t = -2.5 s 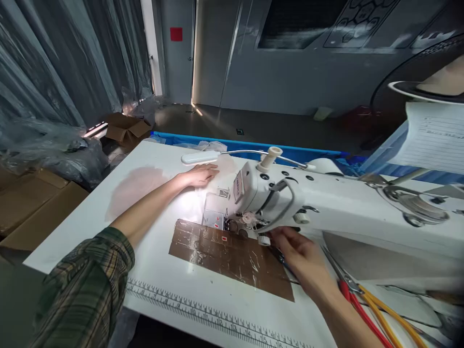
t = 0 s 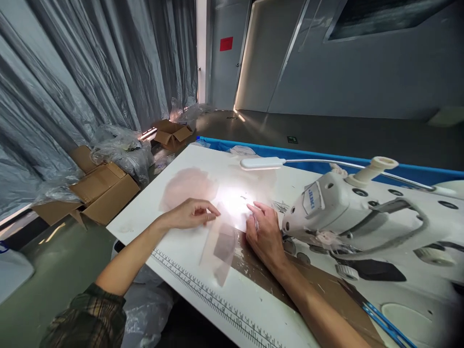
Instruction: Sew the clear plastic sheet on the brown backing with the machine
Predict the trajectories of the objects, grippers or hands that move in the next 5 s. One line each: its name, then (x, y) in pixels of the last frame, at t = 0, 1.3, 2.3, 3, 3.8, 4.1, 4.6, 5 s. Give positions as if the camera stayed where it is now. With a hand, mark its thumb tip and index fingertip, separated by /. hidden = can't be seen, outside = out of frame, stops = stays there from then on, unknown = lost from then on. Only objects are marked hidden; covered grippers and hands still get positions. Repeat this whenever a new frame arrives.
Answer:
sheer translucent pinkish sheet: (220, 242) (254, 259) (266, 243) (264, 255) (256, 252) (258, 253) (258, 258) (263, 251)
left hand: (215, 216)/(217, 216) (240, 237)/(234, 241) (279, 206)/(278, 209) (277, 297)/(281, 253) (280, 211)/(277, 213) (274, 219)/(269, 221) (257, 273)/(274, 241) (263, 287)/(264, 284)
right hand: (251, 217)/(243, 206) (276, 309)/(257, 278) (292, 265)/(285, 268) (297, 278)/(294, 271) (279, 283)/(269, 278) (275, 287)/(266, 277) (274, 296)/(261, 272) (291, 285)/(269, 268)

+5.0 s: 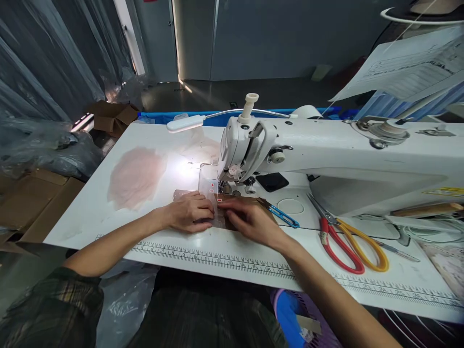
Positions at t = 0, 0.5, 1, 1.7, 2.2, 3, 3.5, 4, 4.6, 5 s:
left hand: (211, 223)/(212, 221) (211, 220)/(210, 220) (211, 213)/(214, 213) (211, 218)/(208, 218) (209, 216)/(205, 218) (208, 215)/(205, 217) (206, 195)/(206, 196) (211, 200)/(214, 194) (213, 207)/(213, 193) (215, 202)/(216, 192)
right hand: (227, 212)/(214, 208) (225, 206)/(212, 197) (223, 207)/(210, 200) (224, 208)/(212, 200) (226, 208)/(212, 202) (227, 216)/(213, 210) (227, 216)/(213, 211) (228, 216)/(214, 211) (226, 215)/(215, 209) (228, 212)/(216, 206)

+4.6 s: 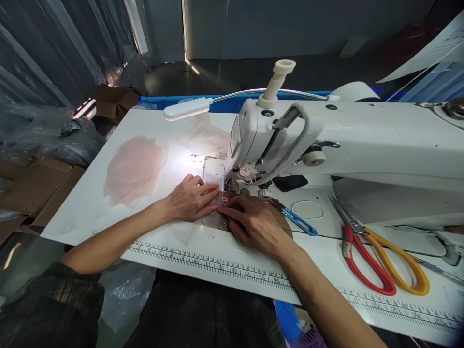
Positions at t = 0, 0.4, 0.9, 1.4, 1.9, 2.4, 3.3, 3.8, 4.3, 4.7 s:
sheer translucent pinkish sheet: (210, 205) (211, 201) (212, 199) (212, 199) (212, 199) (212, 198) (214, 196) stops
left hand: (217, 207)/(217, 190) (219, 201)/(221, 189) (219, 199)/(223, 187) (218, 197)/(224, 187) (220, 199)/(225, 187) (219, 199)/(224, 186) (219, 203)/(223, 196) (223, 197)/(222, 185) (209, 211)/(222, 207) (219, 205)/(220, 207)
right hand: (231, 216)/(218, 209) (233, 213)/(221, 206) (235, 212)/(222, 202) (235, 210)/(222, 202) (233, 209)/(222, 202) (233, 209)/(222, 202) (235, 210)/(224, 200) (238, 205)/(229, 190) (248, 197)/(239, 195) (244, 193)/(238, 194)

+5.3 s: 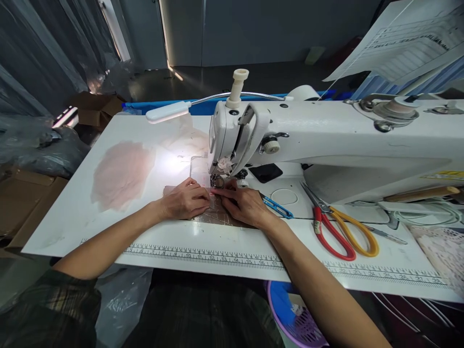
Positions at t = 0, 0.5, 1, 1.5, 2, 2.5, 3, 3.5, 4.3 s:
sheer translucent pinkish sheet: (203, 191) (202, 191) (203, 189) (203, 186) (203, 180) (202, 173) (200, 169) (198, 166) (197, 163)
left hand: (208, 203)/(207, 206) (202, 213)/(204, 211) (205, 212)/(208, 208) (208, 210)/(209, 200) (210, 204)/(208, 193) (210, 203)/(208, 189) (211, 202)/(207, 187) (211, 202)/(207, 187) (208, 194)/(211, 181)
right hand: (223, 197)/(212, 190) (222, 201)/(212, 195) (221, 201)/(212, 193) (222, 200)/(212, 191) (222, 200)/(213, 191) (222, 199)/(215, 190) (232, 185)/(232, 196) (226, 187)/(227, 186) (231, 187)/(231, 190)

